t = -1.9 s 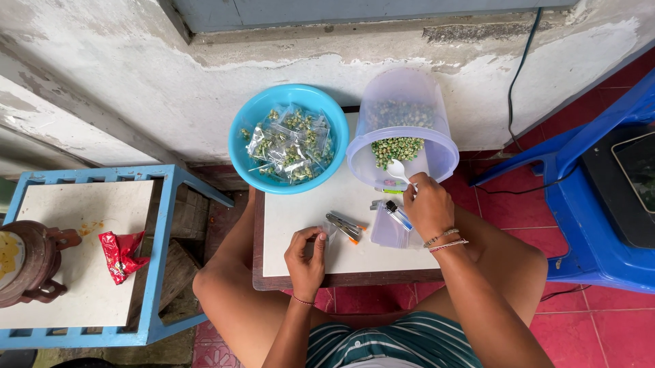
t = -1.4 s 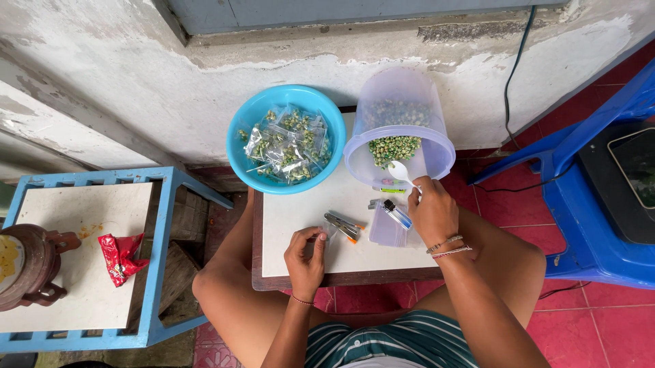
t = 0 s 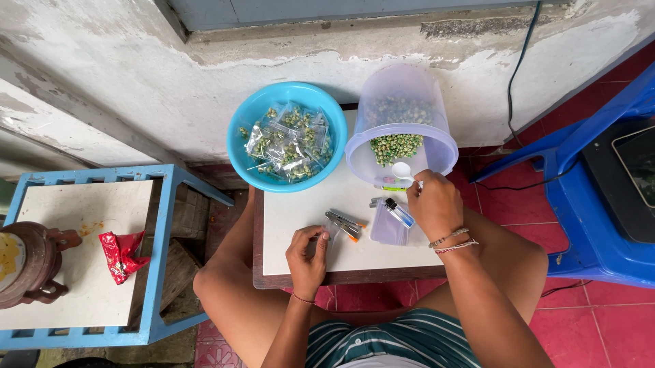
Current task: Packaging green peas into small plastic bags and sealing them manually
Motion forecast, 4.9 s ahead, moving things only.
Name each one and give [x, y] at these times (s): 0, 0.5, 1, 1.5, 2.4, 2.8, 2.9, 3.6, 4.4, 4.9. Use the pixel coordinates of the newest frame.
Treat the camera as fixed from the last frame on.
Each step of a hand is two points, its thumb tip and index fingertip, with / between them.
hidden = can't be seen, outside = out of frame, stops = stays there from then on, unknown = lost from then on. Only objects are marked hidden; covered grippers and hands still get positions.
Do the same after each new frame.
white plastic spoon: [408, 177] [404, 177] [404, 178] [410, 188] [365, 229] [363, 230] [370, 223] [398, 178] [404, 183] [367, 228]
right hand: [417, 187]/[418, 181] [412, 186]/[413, 182] [415, 191]/[416, 185] [423, 203]/[423, 198] [384, 241]/[380, 236] [384, 240]/[380, 237] [388, 235]/[385, 230] [407, 189]/[408, 184] [417, 196]/[416, 192] [386, 239]/[384, 232]

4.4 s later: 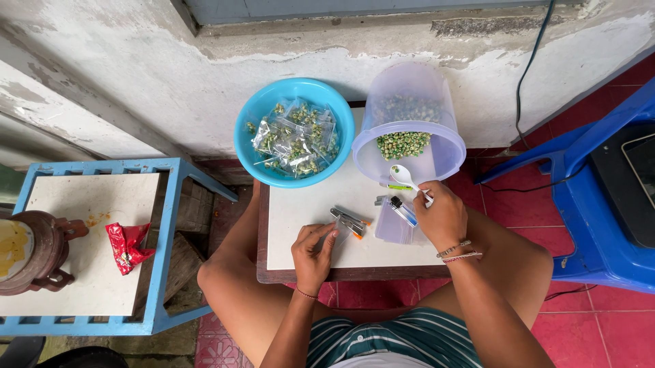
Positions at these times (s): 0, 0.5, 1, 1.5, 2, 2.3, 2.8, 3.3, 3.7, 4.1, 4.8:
white plastic spoon: [409, 182] [372, 225] [368, 230] [371, 224] [412, 183] [411, 185] [400, 176] [399, 175] [401, 193] [370, 225] [370, 228]
small clear plastic bag: [339, 230] [338, 232] [338, 231] [336, 233] [329, 224] [324, 225] [327, 231] [326, 232] [336, 232] stops
left hand: [337, 231]/[336, 226] [338, 232]/[337, 226] [337, 232]/[336, 226] [335, 232]/[333, 227] [323, 220]/[311, 225] [322, 218]/[311, 223] [328, 228]/[325, 226] [322, 230]/[327, 226] [333, 232]/[335, 227] stops
right hand: [422, 195]/[422, 191] [391, 237]/[389, 229] [384, 241]/[382, 236] [389, 235]/[385, 232] [422, 195]/[423, 191] [419, 200]/[419, 193] [409, 188]/[410, 184] [409, 187]/[409, 182] [418, 207]/[415, 202] [391, 237]/[386, 230] [388, 241]/[385, 235]

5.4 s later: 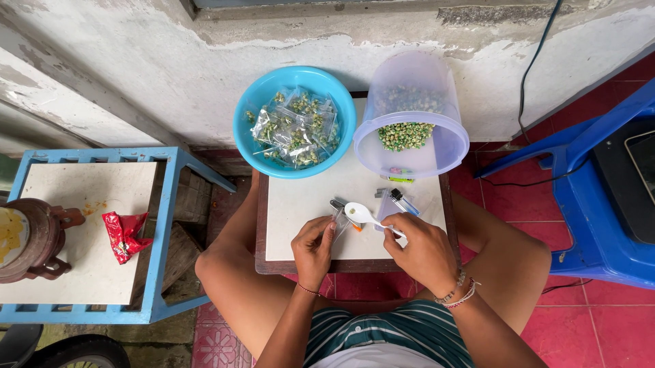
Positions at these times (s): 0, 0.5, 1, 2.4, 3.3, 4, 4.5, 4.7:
white plastic spoon: [370, 219] [371, 217] [371, 218] [369, 217] [367, 223] [402, 182] [404, 170] [397, 170]
small clear plastic bag: [339, 225] [339, 225] [340, 226] [342, 227] [341, 228] [325, 224] [324, 217] [324, 219]
left hand: [334, 224]/[336, 221] [334, 225]/[338, 221] [335, 225]/[338, 220] [338, 228]/[340, 222] [341, 229]/[337, 218] [325, 221]/[322, 222] [325, 224]/[317, 207] [327, 225]/[319, 208]
right hand: [388, 230]/[384, 227] [389, 229]/[386, 223] [389, 229]/[384, 227] [388, 227]/[384, 222] [385, 233]/[379, 234] [415, 198]/[414, 192] [415, 190]/[416, 178] [419, 194]/[422, 179]

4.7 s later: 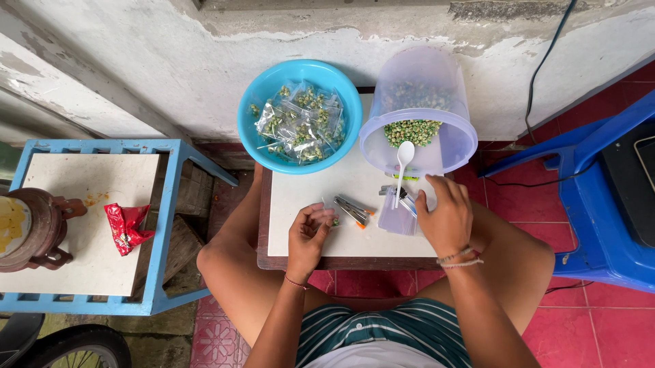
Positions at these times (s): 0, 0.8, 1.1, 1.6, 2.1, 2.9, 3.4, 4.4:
small clear plastic bag: [327, 216] [362, 232] [363, 232] [364, 237] [363, 240] [367, 239] [366, 238] [361, 236]
left hand: [331, 222]/[323, 204] [352, 234]/[354, 229] stops
right hand: [424, 193]/[427, 178] [372, 234]/[370, 231] [375, 236]/[374, 233] [376, 238]/[375, 235] [376, 238]/[380, 234] [379, 233]/[377, 230] [379, 237]/[376, 229] [376, 233]/[370, 229]

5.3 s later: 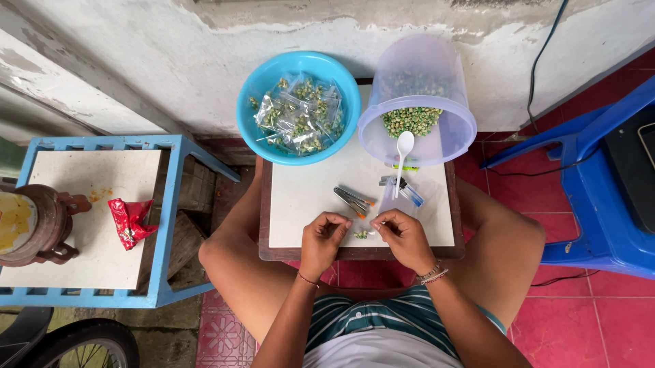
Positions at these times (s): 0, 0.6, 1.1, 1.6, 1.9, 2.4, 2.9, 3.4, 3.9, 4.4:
small clear plastic bag: [361, 228] [363, 227] [361, 228] [362, 227] [364, 228] [366, 224] [368, 231] [366, 236] [360, 236] [329, 229]
left hand: [350, 225]/[345, 223] [352, 225]/[348, 223] [351, 225]/[350, 223] [351, 225]/[352, 219] [355, 230]/[354, 220] [352, 227]/[356, 223] [356, 233]/[358, 230] [369, 239]/[364, 224] [364, 235]/[366, 235] [335, 226]/[338, 227]
right hand: [377, 227]/[375, 225] [377, 225]/[377, 222] [377, 225]/[376, 222] [378, 225]/[375, 219] [377, 228]/[375, 218] [380, 225]/[374, 221] [383, 230]/[381, 227] [380, 231]/[377, 224] [376, 231]/[374, 224] [354, 213]/[360, 198]

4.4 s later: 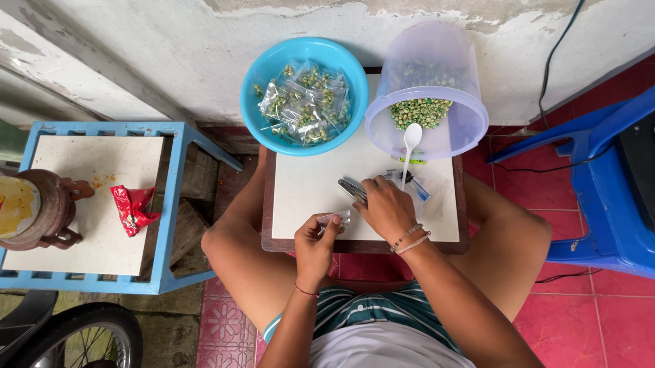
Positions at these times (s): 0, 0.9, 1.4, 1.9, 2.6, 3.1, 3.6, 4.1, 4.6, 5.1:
small clear plastic bag: [334, 220] [343, 224] [348, 226] [352, 227] [359, 223] [357, 223] [356, 224] [357, 228] stops
metal stapler with orange tip: [355, 191] [377, 205] [376, 211] [379, 216] [383, 212] [381, 212] [379, 211] stops
left hand: [340, 217]/[342, 218] [356, 220]/[355, 224] [357, 224]/[353, 230] [359, 229]/[357, 233] [359, 221]/[354, 218] [357, 224]/[353, 220] stops
right hand: [359, 204]/[365, 189] [370, 216]/[363, 201] [363, 238]/[365, 206] [363, 239]/[366, 213] [367, 231]/[372, 212] [364, 231]/[372, 214] [361, 231]/[368, 209] stops

